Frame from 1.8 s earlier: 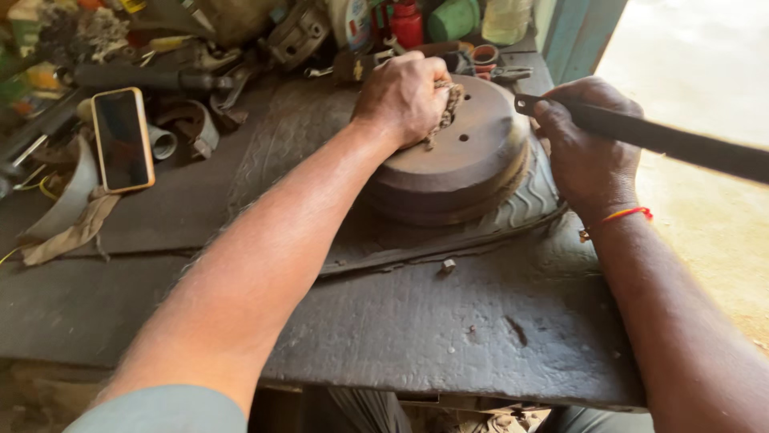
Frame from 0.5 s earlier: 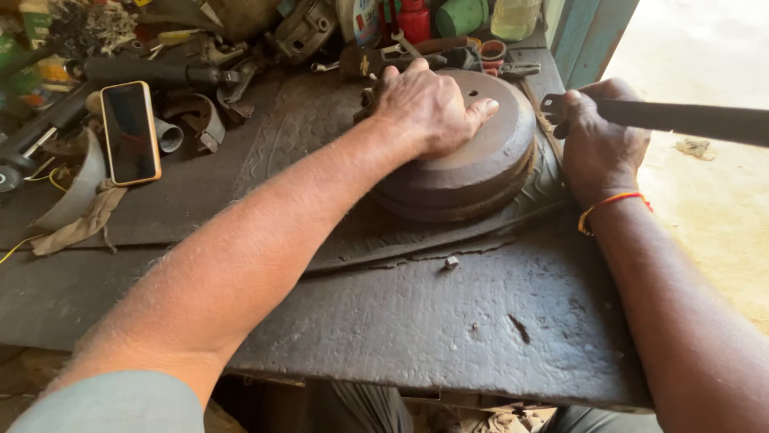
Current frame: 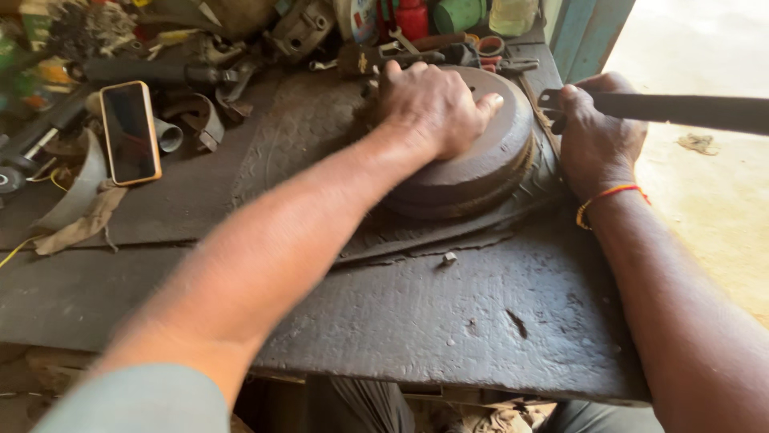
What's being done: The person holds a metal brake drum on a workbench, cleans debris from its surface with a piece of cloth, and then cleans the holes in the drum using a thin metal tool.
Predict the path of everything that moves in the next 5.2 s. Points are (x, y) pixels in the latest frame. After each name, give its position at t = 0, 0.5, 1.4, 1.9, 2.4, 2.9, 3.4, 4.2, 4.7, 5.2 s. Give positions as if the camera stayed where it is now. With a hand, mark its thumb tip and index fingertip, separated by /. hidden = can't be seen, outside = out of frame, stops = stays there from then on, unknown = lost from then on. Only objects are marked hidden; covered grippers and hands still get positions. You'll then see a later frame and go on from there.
metal brake drum: (454, 140) (421, 153) (430, 161) stops
dirty cloth rag: (369, 99) (365, 55) (319, 112) (324, 117) (321, 117) (320, 120) (322, 118) (324, 117) (400, 115) (346, 121)
thin metal hacksaw blade: (673, 109) (675, 107) (549, 169) (569, 189) (555, 165) (553, 149) (568, 113) (556, 79) (573, 96) (571, 123)
left hand: (503, 97)/(452, 122) (455, 150)/(406, 146) (424, 82)/(398, 86) (422, 82)/(400, 84) (419, 80)/(395, 86) (419, 83)/(398, 87) (419, 78)/(398, 84) (422, 79)/(401, 86) (408, 95)/(387, 100) (333, 97)/(327, 105)
right hand: (570, 87)/(569, 95) (570, 84)/(568, 94) (483, 161)/(483, 152) (495, 180)/(493, 173) (479, 155)/(484, 152) (475, 145)/(485, 145) (482, 121)/(479, 106) (473, 105)/(471, 90) (490, 117)/(486, 103) (488, 128)/(483, 114)

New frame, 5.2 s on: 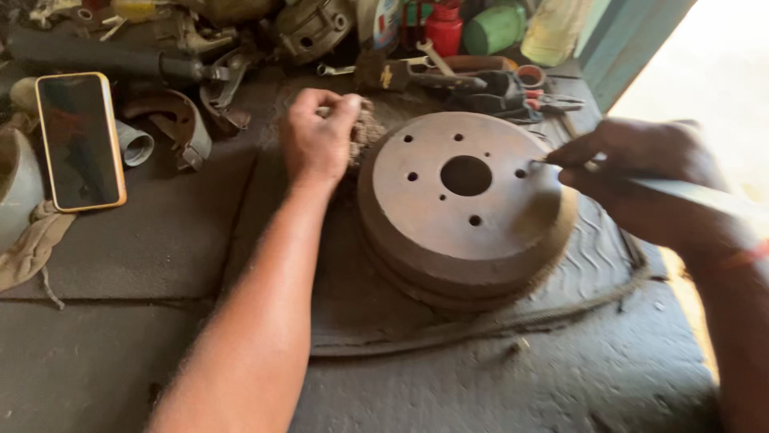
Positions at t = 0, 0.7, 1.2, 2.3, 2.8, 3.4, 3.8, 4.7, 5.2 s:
dirty cloth rag: (362, 129) (368, 119) (374, 120) (377, 116) (373, 120) (379, 121) stops
thin metal hacksaw blade: (673, 190) (655, 150) (638, 142) (629, 124) (641, 136) (682, 171) (658, 153) (616, 123) (635, 119)
left hand: (351, 99)/(338, 106) (368, 101)/(352, 107) (369, 101)/(353, 107) (374, 97)/(358, 102) stops
right hand: (560, 174)/(555, 157) (542, 151)/(537, 131) (527, 144)/(526, 126) (517, 134)/(513, 118) (517, 143)/(518, 132) (544, 168)/(535, 154) (532, 157)/(525, 140) (494, 140)/(493, 128) (513, 140)/(512, 124)

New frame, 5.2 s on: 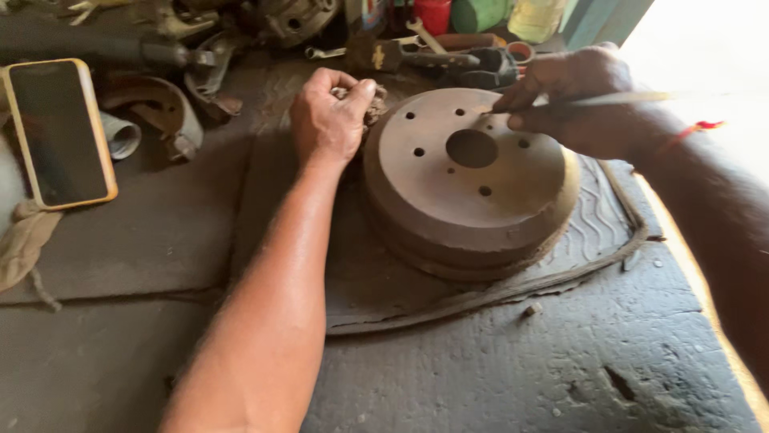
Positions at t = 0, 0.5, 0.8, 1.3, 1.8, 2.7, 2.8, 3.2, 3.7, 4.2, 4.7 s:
thin metal hacksaw blade: (625, 99) (623, 108) (656, 157) (659, 151) (665, 166) (649, 161) (657, 184) (663, 205) (619, 141) (600, 94) (592, 98)
right hand: (509, 123)/(507, 107) (504, 126)/(500, 113) (531, 154)/(525, 136) (535, 155)/(526, 135) (539, 163)/(531, 144) (541, 164)/(527, 141) (537, 177)/(524, 158) (541, 194)/(526, 173) (512, 141)/(505, 119) (499, 106)/(495, 88) (489, 105)/(480, 87)

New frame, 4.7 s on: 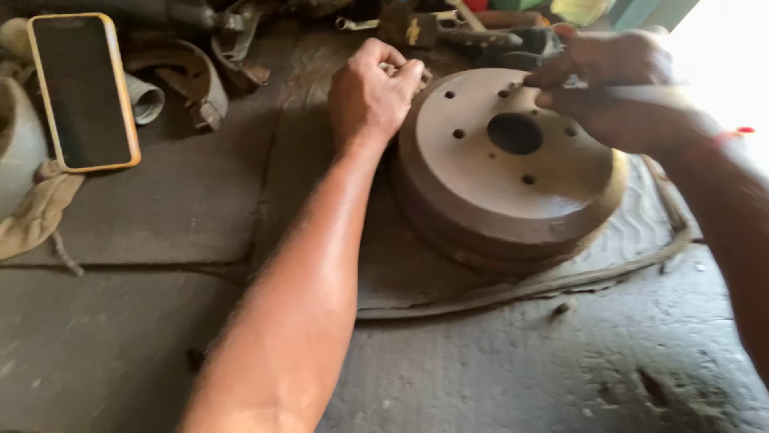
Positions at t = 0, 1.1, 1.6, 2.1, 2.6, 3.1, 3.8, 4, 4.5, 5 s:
thin metal hacksaw blade: (649, 94) (646, 86) (672, 118) (669, 134) (708, 151) (710, 239) (615, 198) (627, 195) (704, 180) outside
right hand: (535, 95)/(527, 75) (532, 91)/(530, 66) (549, 106)/(543, 86) (541, 114)/(530, 91) (607, 116)/(606, 102) (652, 109)/(655, 75) (696, 110)/(681, 75) (694, 99)/(693, 56) (705, 81)/(700, 35) (607, 122)/(590, 111)

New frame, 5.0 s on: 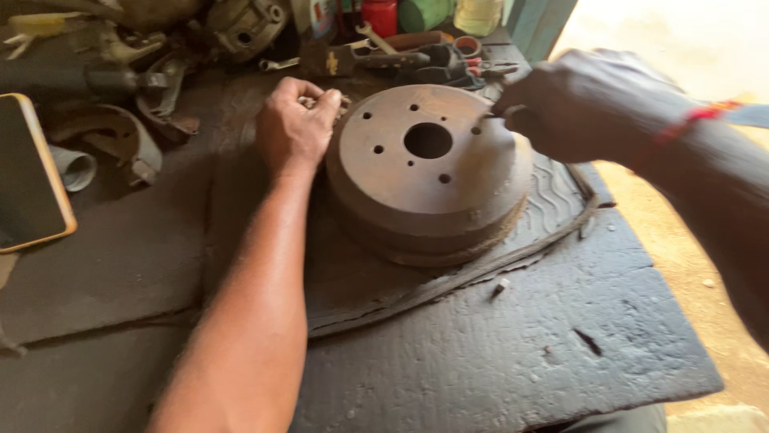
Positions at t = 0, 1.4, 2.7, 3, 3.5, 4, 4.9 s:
thin metal hacksaw blade: (673, 118) (654, 57) (615, 49) (620, 42) hidden hidden (658, 48)
right hand: (505, 118)/(492, 111) (475, 97)/(473, 85) (452, 95)/(450, 82) (445, 91)/(442, 79) (458, 100)/(451, 87) (456, 93)/(449, 82) (487, 95)/(483, 88)

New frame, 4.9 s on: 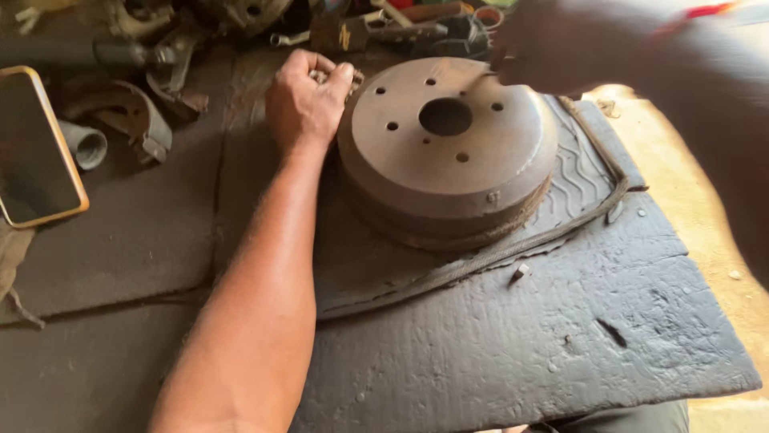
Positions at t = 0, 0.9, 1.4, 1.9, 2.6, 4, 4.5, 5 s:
thin metal hacksaw blade: (709, 14) (680, 37) hidden hidden hidden hidden (635, 20) (627, 63)
right hand: (511, 75)/(507, 67) (465, 95)/(457, 79) (457, 98)/(450, 80) (488, 113)/(485, 103) (454, 95)/(453, 82) (450, 76)/(454, 52) (447, 74)/(452, 51) (451, 73)/(452, 58)

